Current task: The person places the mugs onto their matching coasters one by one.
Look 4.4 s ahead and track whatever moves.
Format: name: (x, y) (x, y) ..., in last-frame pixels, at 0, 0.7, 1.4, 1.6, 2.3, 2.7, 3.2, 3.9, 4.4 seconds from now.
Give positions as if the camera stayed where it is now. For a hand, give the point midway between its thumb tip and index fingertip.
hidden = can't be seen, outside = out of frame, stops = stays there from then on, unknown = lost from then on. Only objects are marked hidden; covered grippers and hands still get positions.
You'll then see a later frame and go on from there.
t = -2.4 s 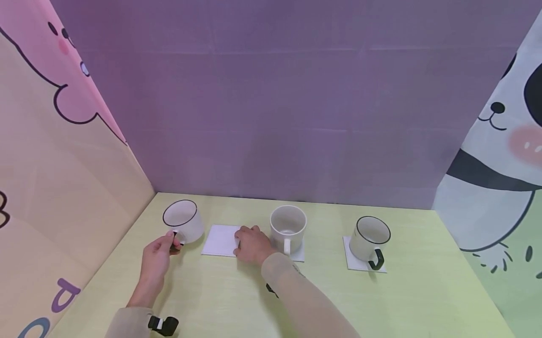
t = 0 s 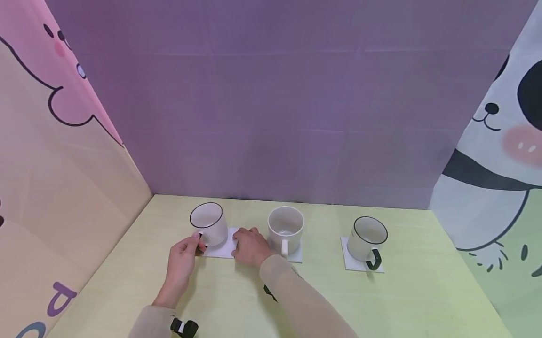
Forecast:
right hand: (228, 244) (228, 244) (229, 243) (229, 243) (230, 249) (230, 250) (227, 258) (232, 275) (246, 281)

